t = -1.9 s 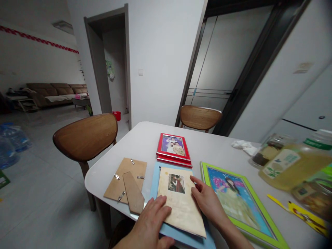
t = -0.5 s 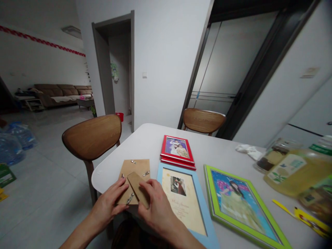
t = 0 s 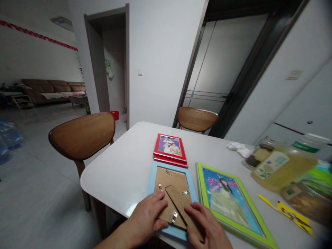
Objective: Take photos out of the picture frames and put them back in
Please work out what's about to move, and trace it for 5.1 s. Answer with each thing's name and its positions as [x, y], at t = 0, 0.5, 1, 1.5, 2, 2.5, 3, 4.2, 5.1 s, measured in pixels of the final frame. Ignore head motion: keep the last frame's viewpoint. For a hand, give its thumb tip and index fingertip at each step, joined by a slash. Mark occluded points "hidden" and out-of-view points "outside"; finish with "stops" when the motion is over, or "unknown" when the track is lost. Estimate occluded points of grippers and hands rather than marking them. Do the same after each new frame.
light blue picture frame: [172, 198] [169, 196] [170, 196] [167, 194] [166, 192] [165, 192] [168, 194] [166, 197] [238, 188]
brown backing board with stand: [172, 196] [168, 194] [169, 195] [166, 192] [166, 186] [165, 187] [167, 190] [167, 195] hidden
left hand: [171, 229]/[170, 204] [166, 239]/[163, 213] [161, 237]/[159, 219] [162, 237]/[160, 218] [162, 236]/[159, 220] [160, 234]/[158, 218] [158, 232]/[159, 217] [158, 233]/[156, 218] [214, 208]/[209, 205]
right hand: [191, 226]/[186, 210] [184, 216]/[178, 203] [185, 193]/[179, 190] [177, 193]/[171, 185] [157, 194]/[152, 187] [166, 195]/[157, 190] [173, 232]/[162, 216] [172, 160]/[172, 163] [261, 190]/[251, 182]

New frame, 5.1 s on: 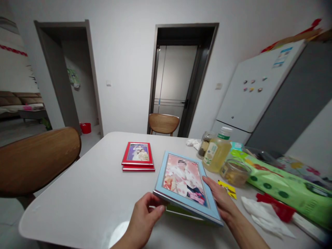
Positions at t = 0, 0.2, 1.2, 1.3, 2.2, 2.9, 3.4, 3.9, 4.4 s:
light blue picture frame: [185, 181] [190, 188] [188, 184] stops
pink portrait photo with cream back: [184, 180] [189, 187] [188, 183] stops
red picture frame: [138, 153] [138, 153] [138, 153] [137, 154] [142, 193] [133, 213] [135, 212] [133, 209] [133, 209]
brown backing board with stand: hidden hidden hidden hidden [131, 196] [128, 211] [130, 210] [126, 207] [127, 205]
left hand: [165, 207]/[162, 204] [165, 209]/[162, 199] [142, 173]/[136, 161] [130, 167]/[123, 160] [132, 234]/[139, 212] outside/[150, 245] [115, 224]/[115, 197] [115, 225]/[115, 198] [115, 222]/[115, 198]
right hand: [199, 178]/[196, 173] [202, 180]/[196, 178] [159, 168]/[159, 163] [144, 168]/[145, 161] [158, 176]/[159, 164] [150, 202]/[148, 190] [148, 198]/[145, 194] [133, 230]/[125, 225] [121, 204]/[119, 201]

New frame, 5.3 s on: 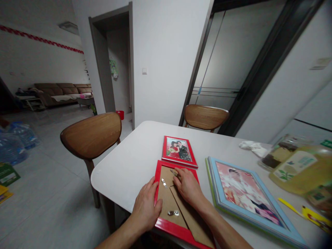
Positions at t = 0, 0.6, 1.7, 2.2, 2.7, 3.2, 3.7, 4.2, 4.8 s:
red picture frame: [177, 198] [180, 199] [180, 202] [188, 200] [189, 197] [180, 195] [180, 198] stops
brown backing board with stand: [176, 196] [180, 199] [133, 184] [130, 185] stops
purple wedding photo with cream back: hidden hidden [179, 198] [186, 192] [183, 186] [149, 179] [154, 186] [156, 175] [189, 197]
left hand: [159, 200]/[158, 182] [164, 201]/[159, 182] [123, 183]/[122, 177] [185, 233]/[179, 192] [215, 231]/[203, 190] [134, 184]/[132, 167] [139, 201]/[144, 182] [152, 195]/[160, 177] [168, 202]/[165, 182]
right hand: [176, 177]/[174, 171] [184, 203]/[179, 187] [201, 200]/[198, 184] [204, 187]/[206, 175] [201, 180]/[204, 166] [201, 192]/[197, 182] [188, 192]/[187, 179] [165, 172]/[162, 164] [199, 187]/[193, 175]

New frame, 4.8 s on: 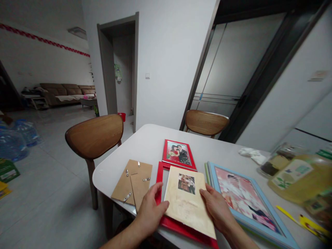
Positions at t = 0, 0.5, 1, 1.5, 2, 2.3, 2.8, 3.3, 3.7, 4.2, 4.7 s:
red picture frame: [181, 199] [180, 199] [178, 198] [180, 198] [180, 198] [178, 194] [177, 194] stops
brown backing board with stand: [134, 183] [134, 183] [134, 183] [131, 182] [179, 195] [181, 192] [177, 190] [176, 190] [177, 188] [175, 190] [174, 186]
purple wedding photo with cream back: [187, 199] [180, 194] [178, 195] [179, 196] hidden hidden hidden hidden hidden hidden hidden
left hand: [167, 203]/[164, 183] [173, 231]/[174, 206] [162, 226]/[162, 196] [121, 205]/[125, 190] [176, 226]/[175, 203] [173, 216]/[176, 206] [174, 236]/[170, 219] [172, 234]/[167, 215] [171, 232]/[167, 215] [174, 232]/[166, 215] [171, 232]/[167, 215]
right hand: [198, 190]/[192, 178] [190, 183]/[186, 178] [188, 187]/[189, 181] [133, 208]/[134, 192] [198, 226]/[193, 207] [192, 223]/[189, 205] [187, 221]/[185, 205] [188, 221]/[184, 207] [175, 222]/[168, 213] [187, 193]/[186, 192] [169, 188]/[164, 183]

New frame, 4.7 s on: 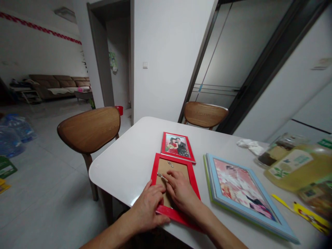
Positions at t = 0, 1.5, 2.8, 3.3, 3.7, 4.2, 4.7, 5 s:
red picture frame: [175, 185] [174, 183] [254, 187] [248, 177] stops
purple wedding photo with cream back: hidden hidden [254, 187] [248, 177] stops
red picture frame: [177, 147] [177, 147] [177, 147] [177, 147] [177, 147] [168, 192] [171, 171] [174, 175]
couple photo with white back: [177, 146] [177, 146] [177, 146] [177, 146] [176, 145] [167, 190] hidden hidden
left hand: [170, 224]/[166, 207] [168, 216]/[160, 204] [229, 206]/[224, 182] [222, 195]/[222, 170] [186, 169]/[184, 154] [174, 228]/[175, 223] [166, 187]/[154, 162] [162, 197]/[158, 175]
right hand: [168, 181]/[162, 176] [200, 163]/[196, 160] [267, 186]/[264, 186] [262, 178]/[257, 176] [204, 167]/[200, 156] [197, 184]/[195, 173] [173, 182]/[172, 169] [180, 188]/[174, 178]

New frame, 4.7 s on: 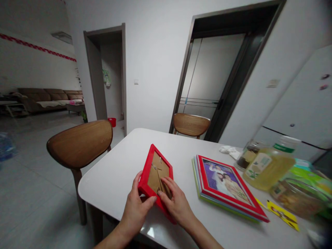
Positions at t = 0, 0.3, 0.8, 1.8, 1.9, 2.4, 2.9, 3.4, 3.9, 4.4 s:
red picture frame: [158, 180] [163, 184] [165, 186] [164, 187] [164, 187] [163, 187] [163, 187] [161, 191] [161, 191] [160, 187]
brown backing board with stand: [159, 177] [163, 183] [165, 184] [165, 187] [165, 187] [165, 189] [165, 187] [158, 181] [149, 188] [126, 180]
left hand: [154, 196]/[143, 172] [151, 207]/[147, 185] [157, 216]/[158, 205] [155, 218]/[155, 207] [155, 219]/[156, 207] [156, 220]/[155, 207] [155, 219]/[156, 203] [150, 189]/[147, 175] [139, 186]/[136, 178] [118, 177]/[119, 170]
right hand: [161, 191]/[160, 178] [169, 197]/[163, 188] [163, 201]/[158, 201] [152, 178]/[151, 179] [151, 176]/[151, 178] [163, 170]/[162, 168] [165, 193]/[166, 185] [163, 186]/[160, 176] [169, 188]/[165, 184] [170, 200]/[171, 201]

